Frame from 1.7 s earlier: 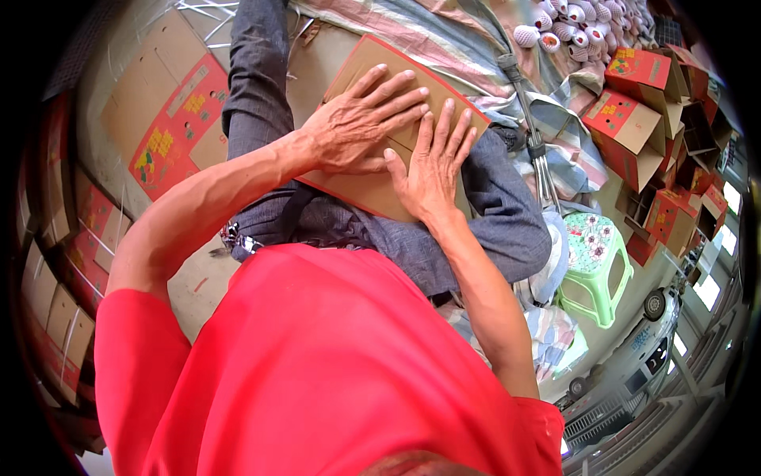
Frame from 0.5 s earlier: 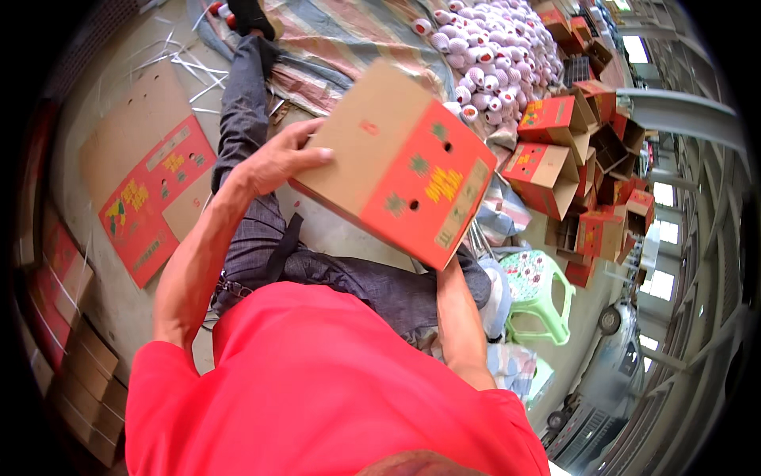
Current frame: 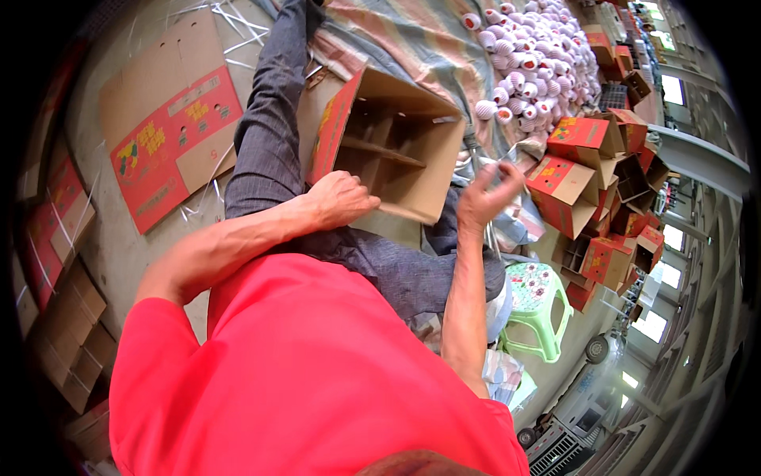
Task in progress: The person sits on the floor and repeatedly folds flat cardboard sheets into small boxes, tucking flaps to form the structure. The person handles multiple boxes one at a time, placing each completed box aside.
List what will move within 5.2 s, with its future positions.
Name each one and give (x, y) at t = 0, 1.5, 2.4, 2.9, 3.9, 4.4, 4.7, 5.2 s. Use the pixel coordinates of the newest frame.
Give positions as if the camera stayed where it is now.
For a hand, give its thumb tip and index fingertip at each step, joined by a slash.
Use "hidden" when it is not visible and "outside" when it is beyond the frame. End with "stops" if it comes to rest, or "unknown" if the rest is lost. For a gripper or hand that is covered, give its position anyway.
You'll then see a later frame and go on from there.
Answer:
red and brown cardboard fruit box: (388, 145) (397, 134) (120, 201) hidden hidden hidden hidden hidden
red and brown cardboard fruit box: (170, 119) (170, 119) (170, 119) (170, 119) (170, 119) (162, 119) (135, 107) hidden
left hand: (363, 207)/(363, 204) (353, 186)/(349, 184) (102, 150)/(109, 155) unknown
right hand: (485, 164)/(499, 160) (462, 122)/(465, 108) (416, 127)/(420, 106) (422, 132)/(428, 116) (413, 167)/(416, 153) (419, 174)/(423, 163) (414, 170)/(418, 157) (423, 143)/(427, 130)

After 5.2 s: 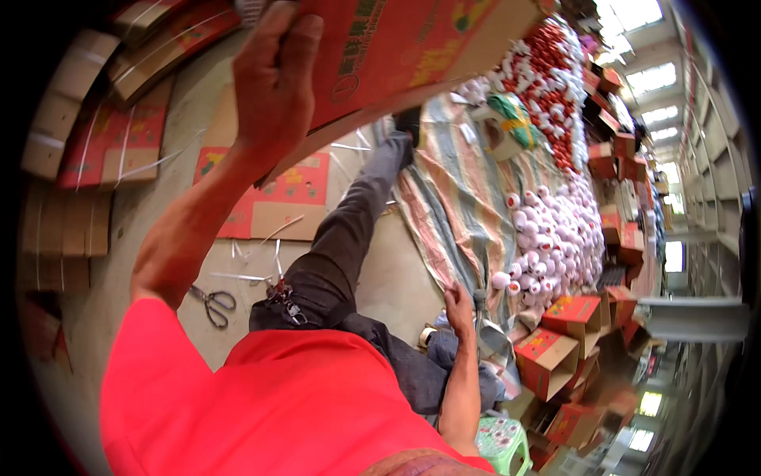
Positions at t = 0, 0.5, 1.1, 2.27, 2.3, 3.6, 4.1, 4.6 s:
red and brown cardboard fruit box: (398, 59) (500, 214) (536, 286) (491, 289) (492, 293) (461, 300) (439, 324) (438, 318)
left hand: (311, 26)/(319, 21) (416, 102)/(435, 110) (450, 176)/(448, 162) (477, 374)/(479, 344) (478, 375)/(480, 345) (503, 315)/(502, 297) (427, 328)/(453, 316) (437, 327)/(446, 315)
right hand: (449, 292)/(455, 282) (575, 326)/(585, 323) (617, 370)/(612, 370) (570, 265)/(564, 252) (570, 261)/(564, 250) (461, 297)/(465, 277) (482, 312)/(487, 298) (481, 312)/(480, 307)

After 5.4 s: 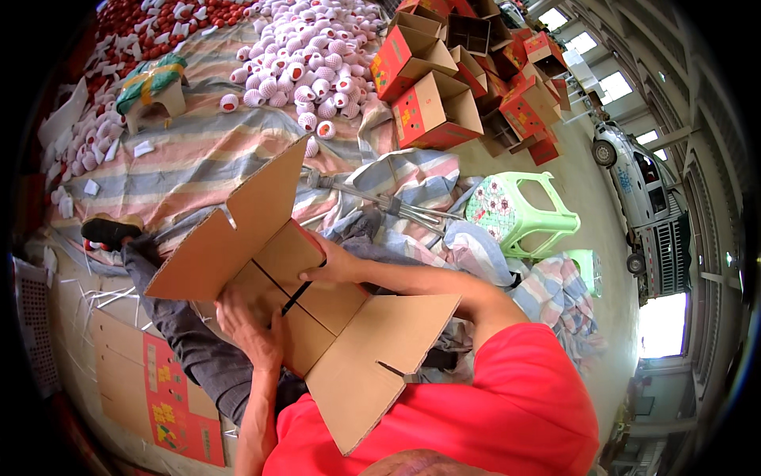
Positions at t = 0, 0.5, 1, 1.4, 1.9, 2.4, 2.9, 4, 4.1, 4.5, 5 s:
red and brown cardboard fruit box: (297, 295) (279, 302) (271, 310) (274, 306) (272, 311) (273, 318) (278, 305) (278, 287) (281, 287) (276, 300) (263, 283)
left hand: (272, 311)/(236, 288) (254, 302)/(217, 261) (232, 406)/(236, 376) (254, 383)/(251, 372) (234, 350)/(208, 321) (240, 373)/(236, 344) (242, 331)/(241, 317) (266, 292)/(216, 265) (267, 291)/(217, 263) (251, 322)/(208, 295) (160, 238)/(184, 233)
right hand: (302, 279)/(297, 228) (304, 289)/(311, 252) (304, 286)/(313, 250) (307, 286)/(317, 248) (330, 293)/(331, 269) (333, 333)/(325, 330) (333, 314)/(324, 309) (322, 280)/(323, 268) (323, 278)/(323, 267) (313, 301)/(315, 279) (300, 290)/(306, 262)

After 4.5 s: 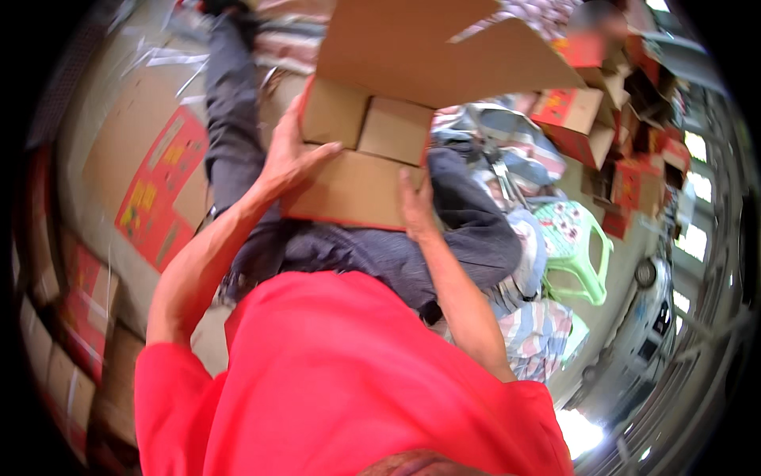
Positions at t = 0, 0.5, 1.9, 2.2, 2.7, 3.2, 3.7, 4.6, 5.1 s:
red and brown cardboard fruit box: (363, 149) (371, 124) (380, 121) (376, 121) (374, 123) (364, 122) (354, 127) (359, 162) (355, 175)
left hand: (326, 151)/(298, 97) outside/(341, 17) (360, 90)/(364, 68) (362, 78)/(361, 51) (347, 85)/(347, 55) (330, 91)/(332, 72) (314, 108)/(318, 91) (358, 125)/(383, 96) (358, 152)/(377, 124)
right hand: (394, 176)/(406, 157) (389, 156)/(410, 137) (403, 157)/(410, 142) (407, 153)/(415, 140) (410, 157)/(419, 141) (420, 143)/(426, 131) (447, 86)/(470, 61) (419, 141)/(422, 108) (410, 174)/(418, 136)

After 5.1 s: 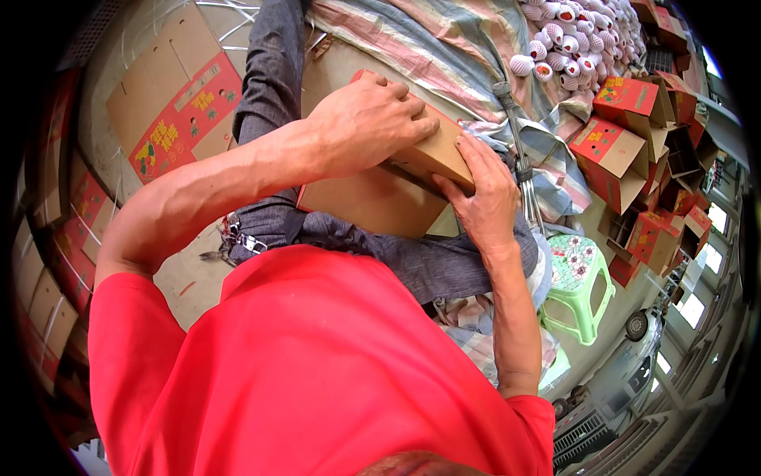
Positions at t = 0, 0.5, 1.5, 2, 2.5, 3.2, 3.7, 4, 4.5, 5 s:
red and brown cardboard fruit box: (386, 164) (395, 139) (443, 126) (402, 133) (406, 134) (405, 118) outside (103, 183) hidden hidden
left hand: (396, 141)/(422, 118) (388, 166)/(424, 115) (375, 99)/(379, 83) (375, 202)/(377, 198) (374, 203)/(371, 199) (368, 180)/(366, 180) (167, 66)/(177, 64) (104, 152)/(107, 145) unknown
right hand: (442, 177)/(460, 142) (416, 143)/(445, 114) (504, 168)/(502, 157) (455, 123)/(463, 119) (392, 102)/(391, 96) (416, 89)/(413, 76) (512, 99)/(514, 87) (474, 124)/(478, 109) (456, 105)/(462, 85) (445, 109)/(448, 87)

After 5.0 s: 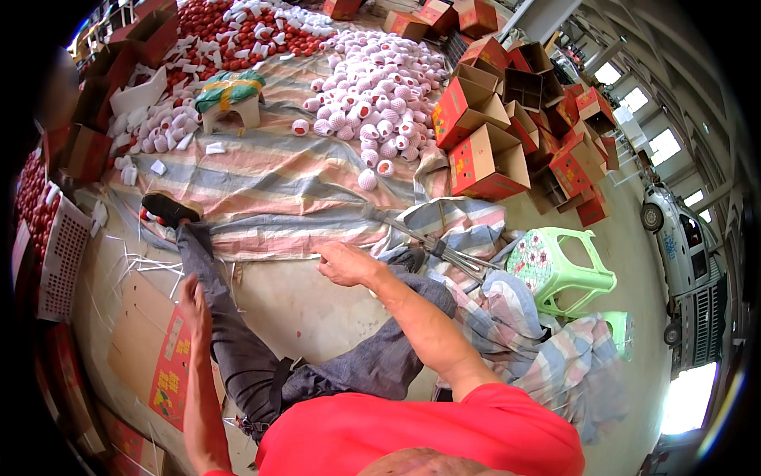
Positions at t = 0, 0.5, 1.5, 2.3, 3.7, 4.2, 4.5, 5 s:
red and brown cardboard fruit box: (155, 347) (155, 347) (131, 347) (129, 238) (341, 250) (314, 256) (323, 236) (355, 234)
white plastic packing strap: hidden hidden (200, 347) (200, 347) (200, 347) (353, 317) (335, 296) hidden
left hand: (197, 287)/(194, 278) (213, 402)/(218, 407) (145, 383)/(147, 381) (128, 337)/(118, 322) (305, 263)/(325, 208) (246, 339)/(255, 302) (179, 352)/(189, 354) (187, 309)/(163, 287)
right hand: (318, 266)/(311, 250) (346, 269)/(343, 256) (353, 280)/(351, 268) (324, 253)/(320, 231) (378, 145)/(396, 104) (337, 115)/(334, 121) (323, 102)/(319, 112) (364, 99)/(350, 83)

